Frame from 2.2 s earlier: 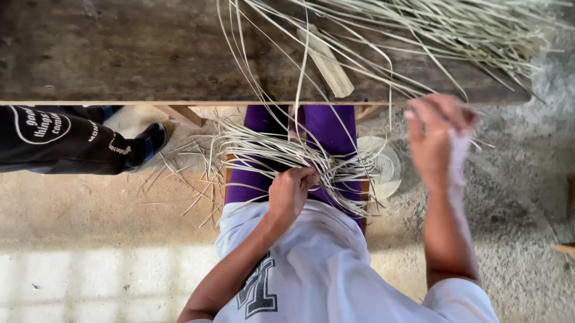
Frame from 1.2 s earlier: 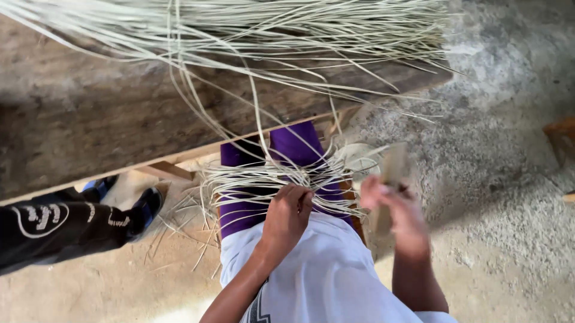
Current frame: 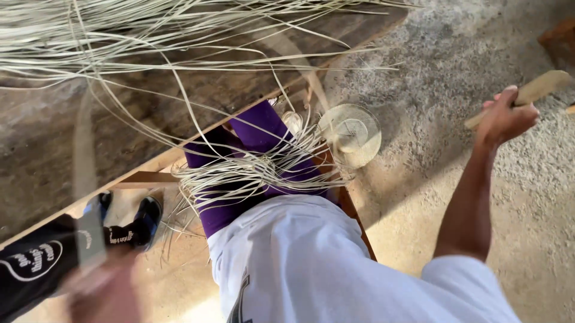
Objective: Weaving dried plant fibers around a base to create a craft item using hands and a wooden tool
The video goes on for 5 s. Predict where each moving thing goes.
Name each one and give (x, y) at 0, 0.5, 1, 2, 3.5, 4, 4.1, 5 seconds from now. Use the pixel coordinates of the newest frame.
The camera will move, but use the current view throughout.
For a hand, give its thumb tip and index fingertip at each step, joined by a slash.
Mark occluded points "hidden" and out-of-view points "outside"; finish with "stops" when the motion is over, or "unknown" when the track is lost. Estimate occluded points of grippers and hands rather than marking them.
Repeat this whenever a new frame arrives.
flat wooden tool: (519, 98) (308, 160) (367, 134) (308, 183) (416, 144) (316, 163) (310, 159) (526, 40)
left hand: (158, 238)/(163, 227) (284, 165)/(291, 157) (289, 193)/(303, 204) (285, 202)/(288, 205) (265, 185)/(263, 178) (294, 173)/(297, 168) (296, 168)/(301, 166) (228, 252)/(222, 254)
right hand: (509, 90)/(503, 101) (308, 147)/(284, 151) (361, 123)/(363, 117) (294, 188)/(288, 187) (458, 123)/(423, 116) (308, 152)/(299, 158) (304, 147)/(296, 156) (526, 33)/(521, 59)

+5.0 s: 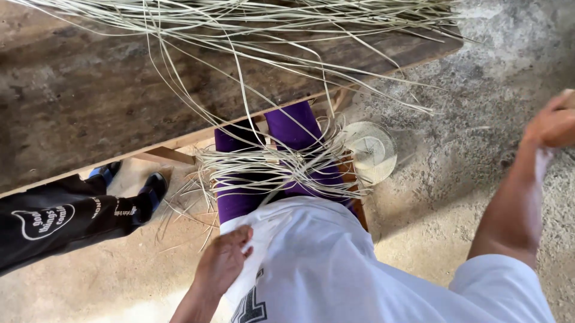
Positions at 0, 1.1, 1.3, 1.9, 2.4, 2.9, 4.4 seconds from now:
flat wooden tool: (568, 97) (302, 80) stops
left hand: (245, 239)/(240, 239) (270, 195)/(271, 197) (187, 249)/(188, 249) (300, 198)/(280, 179) (296, 175)/(290, 178) (290, 173)/(290, 178) (293, 169)/(293, 170)
right hand: (569, 90)/(558, 113) (303, 172)/(301, 175) (297, 168)/(296, 171) (299, 166)/(297, 165) (298, 164)/(298, 165) (305, 149)/(308, 146) (294, 162)/(294, 167)

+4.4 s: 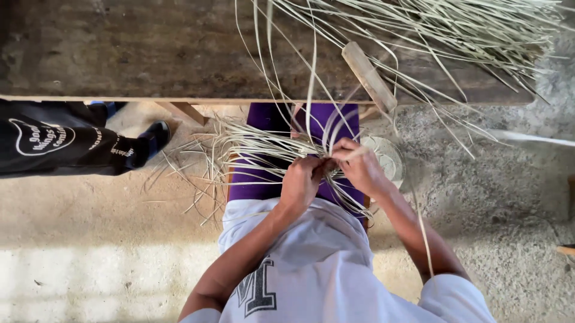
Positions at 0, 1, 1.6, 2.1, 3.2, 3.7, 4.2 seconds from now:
partly woven fiber piece: (319, 161) (328, 161) (327, 166) (329, 168) (331, 166) (336, 168) (329, 165)
right hand: (331, 158)/(330, 163) (340, 163)/(332, 165) (332, 169)/(337, 172) (336, 174)/(332, 169) (338, 148)/(339, 153) (366, 198)/(333, 208) (412, 236)/(413, 245)

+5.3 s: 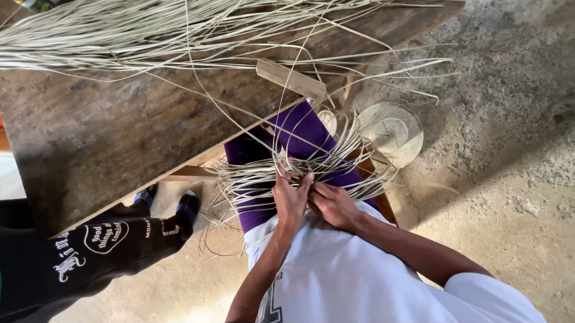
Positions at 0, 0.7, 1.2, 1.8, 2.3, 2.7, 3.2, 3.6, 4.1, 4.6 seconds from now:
partly woven fiber piece: (301, 175) (307, 169) (317, 171) (316, 181) (311, 175) (316, 181) stops
single long fiber strand: (243, 111) (243, 111) (243, 111) (243, 111) (243, 111) (236, 113) outside hidden hidden hidden
left hand: (310, 170)/(291, 159) (178, 145)/(179, 158) (307, 214)/(303, 225) (198, 160)/(201, 166) (280, 165)/(281, 158) (280, 126)/(280, 125) (298, 22)/(298, 10) (261, 8)/outside (264, 42)/(249, 26) (264, 43)/(244, 22)
right hand: (307, 199)/(312, 200) (309, 192)/(316, 198) (312, 193)/(318, 195) (320, 210)/(323, 210) (316, 199)/(321, 191) (313, 126)/(308, 117) outside outside outside outside

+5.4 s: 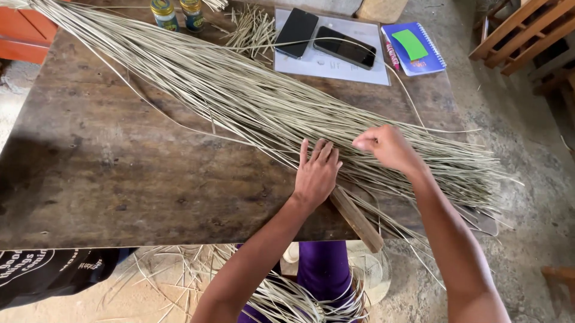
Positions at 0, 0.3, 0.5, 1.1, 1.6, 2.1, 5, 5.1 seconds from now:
left hand: (341, 162)/(338, 146) (341, 167)/(335, 152) (341, 168)/(335, 152) (341, 168)/(334, 151) (341, 168)/(334, 151) (341, 169)/(334, 153) (394, 135)/(402, 138) unknown
right hand: (356, 147)/(354, 145) (354, 141)/(352, 134) (350, 142)/(348, 139) (351, 139)/(350, 134) (356, 138)/(353, 130) (353, 143)/(346, 127) unknown

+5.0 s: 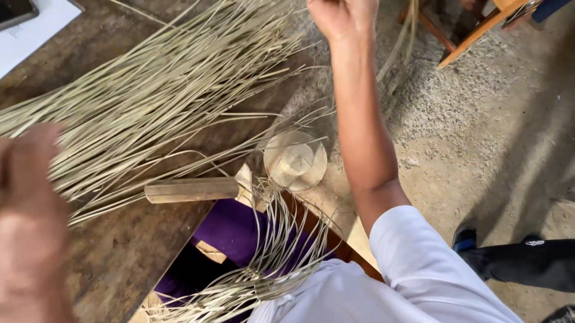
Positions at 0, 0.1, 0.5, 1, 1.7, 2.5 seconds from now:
flat wooden tool: (192, 190) (192, 190) (192, 190) (192, 190) (202, 195) (279, 206)
small bunch of fiber strands: hidden hidden hidden (104, 228) (147, 226) (177, 186)

